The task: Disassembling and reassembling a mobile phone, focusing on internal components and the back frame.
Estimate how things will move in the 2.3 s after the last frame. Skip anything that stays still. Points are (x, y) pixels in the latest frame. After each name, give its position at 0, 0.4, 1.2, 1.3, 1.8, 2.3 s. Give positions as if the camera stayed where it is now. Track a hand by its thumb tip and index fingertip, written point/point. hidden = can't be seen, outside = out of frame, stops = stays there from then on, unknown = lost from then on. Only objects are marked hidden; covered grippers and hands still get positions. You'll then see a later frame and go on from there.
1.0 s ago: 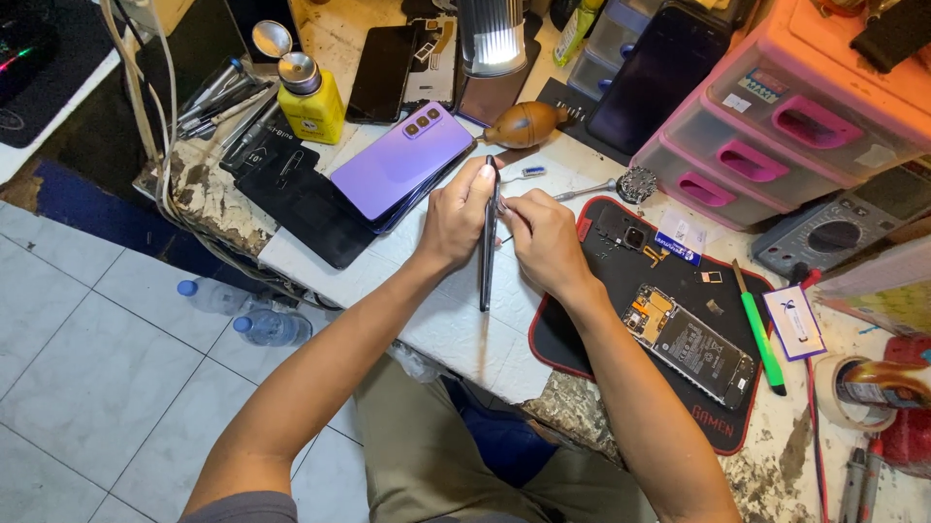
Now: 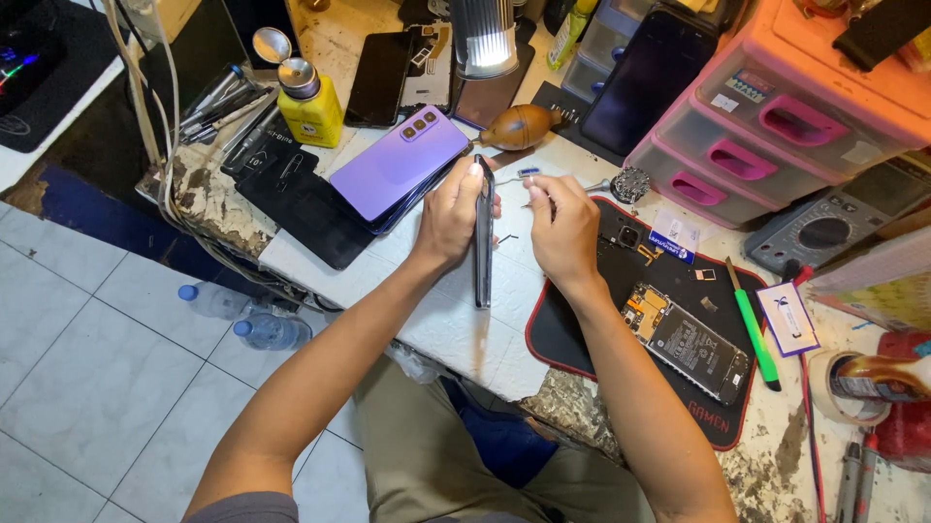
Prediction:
right hand: (536, 186)/(525, 182) (507, 219)/(496, 216) (504, 243)/(493, 242) (503, 242)/(494, 242) (501, 248)/(492, 245) (500, 239)/(492, 241)

